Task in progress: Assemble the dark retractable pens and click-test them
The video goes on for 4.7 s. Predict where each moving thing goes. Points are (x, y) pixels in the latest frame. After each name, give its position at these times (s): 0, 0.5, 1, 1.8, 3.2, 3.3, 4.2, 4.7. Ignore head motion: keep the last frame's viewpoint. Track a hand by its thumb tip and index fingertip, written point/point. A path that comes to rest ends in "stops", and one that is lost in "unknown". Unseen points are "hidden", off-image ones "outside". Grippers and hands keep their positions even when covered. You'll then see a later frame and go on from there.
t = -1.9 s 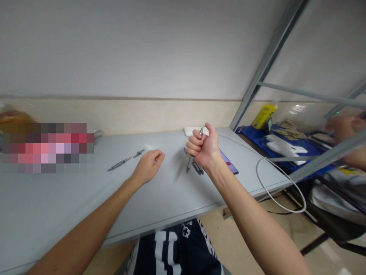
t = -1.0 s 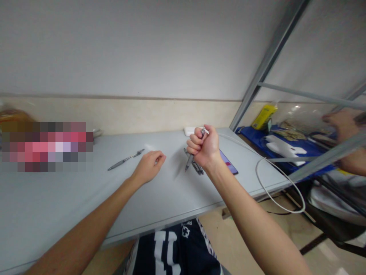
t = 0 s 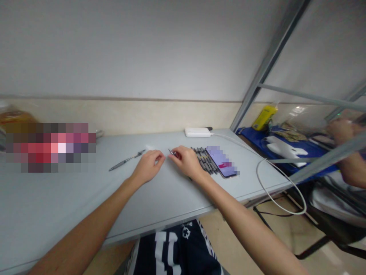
dark retractable pen: (174, 154) (179, 153) (179, 154) (173, 156) (178, 157) (179, 156) (187, 165) hidden
dark retractable pen: (127, 160) (127, 160) (127, 160) (127, 160) (127, 160) (127, 160) (119, 165) (127, 159)
left hand: (165, 157)/(164, 161) (164, 157)/(164, 161) (164, 158)/(164, 161) (169, 161)/(170, 156) (163, 155)/(166, 148) (157, 153)/(160, 148) (143, 150)/(145, 146) (140, 154)/(140, 151)
right hand: (170, 155)/(171, 154) (176, 154)/(179, 155) (176, 154)/(179, 154) (171, 159)/(173, 158) (180, 156)/(179, 159) (180, 155)/(180, 158) (184, 158)/(182, 157) (187, 157)/(183, 156)

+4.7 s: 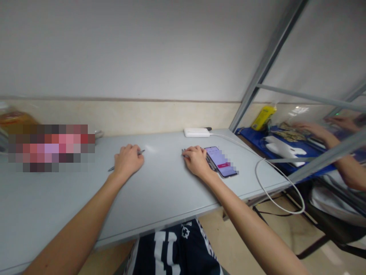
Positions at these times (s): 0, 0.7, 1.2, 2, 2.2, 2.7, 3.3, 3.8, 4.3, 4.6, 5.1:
dark retractable pen: (127, 160) (138, 159) (164, 160) (167, 154) (169, 155) (168, 163) (166, 162) (165, 164) (170, 155) stops
left hand: (140, 155)/(140, 152) (149, 155)/(154, 155) (164, 159)/(167, 159) (162, 154)/(164, 154) (163, 155)/(166, 154) (158, 157)/(160, 162) (157, 162)/(158, 164) (158, 164)/(157, 169) (164, 157)/(163, 154) (161, 154)/(164, 156) (161, 155)/(161, 162)
right hand: (186, 157)/(182, 156) (170, 164)/(166, 160) (170, 163)/(167, 160) (175, 155)/(177, 161) (176, 154)/(175, 162) (173, 164)/(172, 174) (171, 165)/(168, 167) (171, 167)/(168, 164) (179, 156)/(177, 161) stops

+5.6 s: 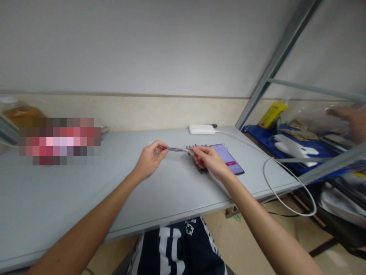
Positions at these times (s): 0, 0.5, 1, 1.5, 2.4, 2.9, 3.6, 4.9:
left hand: (168, 150)/(167, 149) (165, 146)/(164, 150) (163, 144)/(161, 149) (162, 143)/(161, 150) (155, 139)/(154, 154) (153, 138)/(152, 153) (153, 138)/(152, 153) (159, 142)/(157, 157)
right hand: (192, 148)/(191, 156) (190, 149)/(189, 151) (191, 146)/(190, 155) (191, 149)/(190, 150) (195, 150)/(194, 144) (199, 147)/(199, 142) (200, 147)/(200, 141) (192, 153)/(192, 148)

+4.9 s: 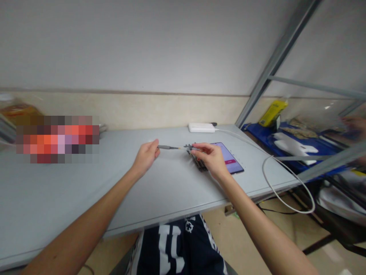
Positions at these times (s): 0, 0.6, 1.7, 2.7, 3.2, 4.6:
dark retractable pen: (177, 147) (179, 149) (178, 149) (178, 148) (180, 151) (184, 152)
left hand: (158, 140)/(156, 155) (167, 145)/(165, 147) (166, 146)/(162, 147) (166, 146)/(162, 147) (168, 148)/(164, 149) (174, 157)/(177, 156)
right hand: (191, 151)/(191, 146) (197, 144)/(193, 161) (190, 151)/(188, 157) (189, 154)/(189, 148) (191, 152)/(188, 155) (194, 144)/(194, 154)

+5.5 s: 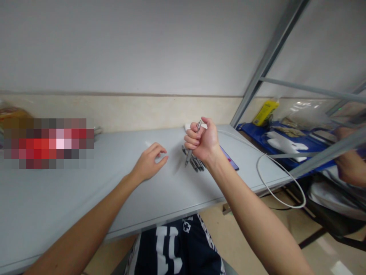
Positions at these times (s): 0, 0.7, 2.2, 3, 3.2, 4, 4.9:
dark retractable pen: (193, 144) (194, 145) (191, 151) (178, 152) (180, 153) hidden hidden
bunch of dark pens: (196, 162) (196, 162) (196, 162) (196, 162) (196, 162) (196, 156) (193, 154)
left hand: (167, 157)/(168, 154) (167, 158)/(168, 158) (167, 160)/(168, 160) (166, 162)/(168, 163) stops
right hand: (201, 116)/(200, 130) (202, 117)/(204, 130) (201, 120)/(198, 135) (174, 154)/(171, 155) (178, 152)/(177, 153) (183, 154)/(194, 141) (182, 154)/(192, 142)

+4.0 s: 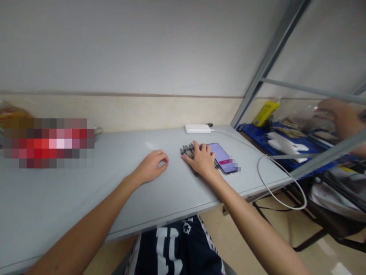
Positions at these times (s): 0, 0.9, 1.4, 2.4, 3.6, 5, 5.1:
bunch of dark pens: (196, 157) (194, 155) (192, 155) (196, 155) (190, 157) (187, 160) (187, 160)
right hand: (183, 155)/(194, 142) (182, 154)/(192, 143) (182, 155)/(188, 144) (180, 155)/(188, 143) (183, 156)/(190, 142) (187, 161)/(184, 150) (187, 160)/(184, 150)

